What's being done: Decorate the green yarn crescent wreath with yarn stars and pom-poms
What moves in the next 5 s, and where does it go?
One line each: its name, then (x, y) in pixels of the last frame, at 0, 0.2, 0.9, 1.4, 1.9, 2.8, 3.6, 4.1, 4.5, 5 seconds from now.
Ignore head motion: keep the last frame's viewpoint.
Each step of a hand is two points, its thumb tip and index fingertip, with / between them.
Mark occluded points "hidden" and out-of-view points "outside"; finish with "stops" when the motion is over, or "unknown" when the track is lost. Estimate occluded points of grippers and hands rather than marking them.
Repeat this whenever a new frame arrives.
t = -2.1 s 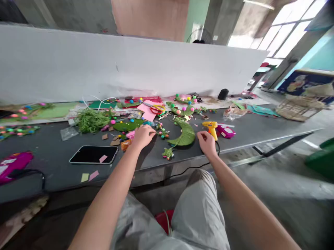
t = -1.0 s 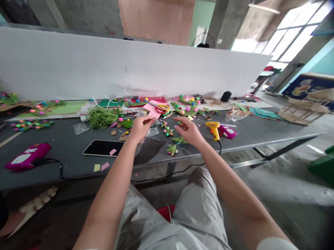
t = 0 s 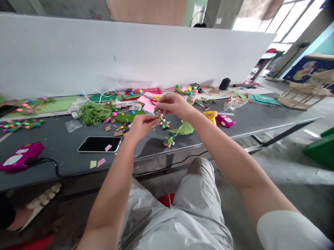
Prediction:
short green yarn strand: (158, 117) (163, 122) (184, 132) (189, 123) (188, 125) (183, 133) (182, 132) (184, 129) (185, 125) (190, 121)
left hand: (163, 120)/(160, 120) (167, 117)/(164, 118) (190, 127)/(190, 131) (195, 127)/(193, 132) (192, 135)/(188, 138) (181, 145)/(179, 148) (174, 130)/(173, 132) (185, 115)/(184, 116) (192, 114)/(191, 112) (195, 123)/(194, 130)
right hand: (155, 105)/(158, 107) (163, 98)/(167, 101) (188, 118)/(191, 117) (188, 115)/(190, 115) (187, 118)/(188, 117) (186, 115)/(188, 114) (186, 114)/(189, 114) (187, 112)/(188, 113) (190, 108)/(191, 109) (192, 111)/(194, 112)

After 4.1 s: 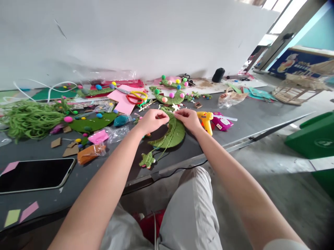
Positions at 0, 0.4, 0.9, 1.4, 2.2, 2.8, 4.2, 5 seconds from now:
short green yarn strand: (171, 137) (171, 135) (176, 134) (174, 141) (174, 138) (173, 141) (162, 129) (164, 128)
yellow hot glue gun: (206, 117) (206, 117) (206, 117) (206, 117) (206, 117) (206, 117) (198, 135) (197, 128)
left hand: (170, 120)/(169, 120) (180, 120)/(178, 115) (183, 140)/(183, 148) (179, 146)/(180, 155) (173, 144)/(175, 151) (173, 143)/(173, 151) (164, 129)/(164, 135) (164, 130)/(164, 136)
right hand: (174, 114)/(175, 115) (177, 111)/(178, 112) (179, 118)/(182, 118) (175, 124)/(175, 124) (177, 122)/(176, 122) (205, 125)/(213, 129) (195, 144)/(196, 149) (193, 137)/(198, 143)

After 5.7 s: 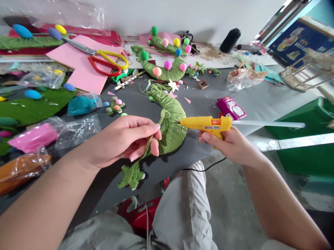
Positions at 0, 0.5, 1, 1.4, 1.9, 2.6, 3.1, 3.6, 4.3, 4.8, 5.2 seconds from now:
short green yarn strand: (158, 126) (158, 126) (159, 126) (159, 127) (159, 126) (174, 140) (181, 159) (173, 153) (170, 157) (183, 217) (185, 221)
yellow hot glue gun: (210, 124) (210, 121) (210, 121) (222, 107) (216, 99) stops
left hand: (159, 130)/(159, 142) (160, 130)/(158, 142) (160, 130)/(158, 141) (161, 130)/(159, 142) (161, 131)/(158, 144) (188, 156)/(178, 174) (188, 168)/(185, 181) (178, 168)/(172, 184) (170, 176)/(165, 195) (157, 211)/(150, 179) (203, 225)/(188, 192)
right hand: (203, 134)/(203, 142) (201, 132)/(211, 141) (200, 132)/(218, 142) (211, 118)/(221, 130) (204, 105)/(216, 116) (176, 122)/(166, 119) (188, 121)/(182, 112) (184, 126)/(181, 117) (187, 127)/(185, 122) (211, 194)/(196, 169) unknown

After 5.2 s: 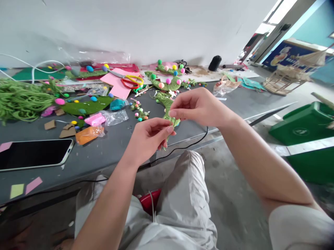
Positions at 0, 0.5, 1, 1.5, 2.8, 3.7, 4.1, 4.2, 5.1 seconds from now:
short green yarn strand: (170, 128) (171, 128) (171, 124) (171, 122) stops
left hand: (176, 128)/(174, 128) (172, 133)/(174, 139) (171, 129)/(170, 133) (168, 128)/(166, 134) (168, 128)/(168, 131) (167, 128)/(169, 125) stops
right hand: (169, 118)/(172, 117) (178, 121)/(173, 122) (174, 113)/(177, 115) (174, 110)/(175, 113) (173, 110)/(175, 111) (174, 110)/(175, 111) (174, 109)/(175, 111) (174, 110)/(175, 111) (178, 107)/(173, 107)

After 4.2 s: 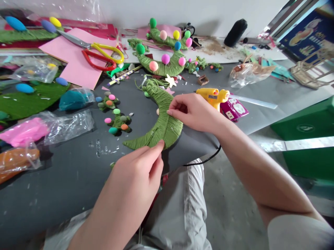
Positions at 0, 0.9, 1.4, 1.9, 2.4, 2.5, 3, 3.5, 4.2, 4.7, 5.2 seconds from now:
right hand: (171, 113)/(173, 116) (178, 110)/(171, 109) (184, 142)/(162, 134) (187, 129)/(170, 119) (184, 137)/(164, 128) (185, 135)/(166, 126) (185, 128)/(168, 115) (184, 123)/(168, 116) (185, 125)/(168, 115) (187, 129)/(169, 116) (186, 126)/(170, 111)

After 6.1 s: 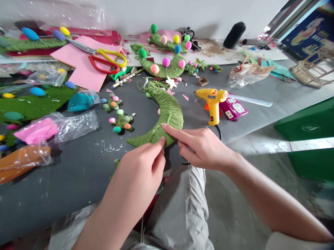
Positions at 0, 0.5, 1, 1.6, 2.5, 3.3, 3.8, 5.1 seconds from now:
short green yarn strand: (165, 134) (165, 135) (164, 138) (162, 139) (152, 160) (144, 170) (145, 174) (145, 174)
left hand: (160, 153)/(165, 140) (161, 153)/(165, 141) (160, 157)/(164, 145) (156, 158)/(161, 147) (144, 187)/(146, 165) (131, 210)/(130, 187) (128, 213)/(129, 189) (118, 133)/(114, 118)
right hand: (184, 145)/(164, 129) (185, 147)/(165, 130) (185, 145)/(167, 130) (183, 140)/(170, 130) (187, 120)/(189, 129) (188, 121)/(192, 123) (191, 116)/(192, 124) (201, 111)/(192, 127)

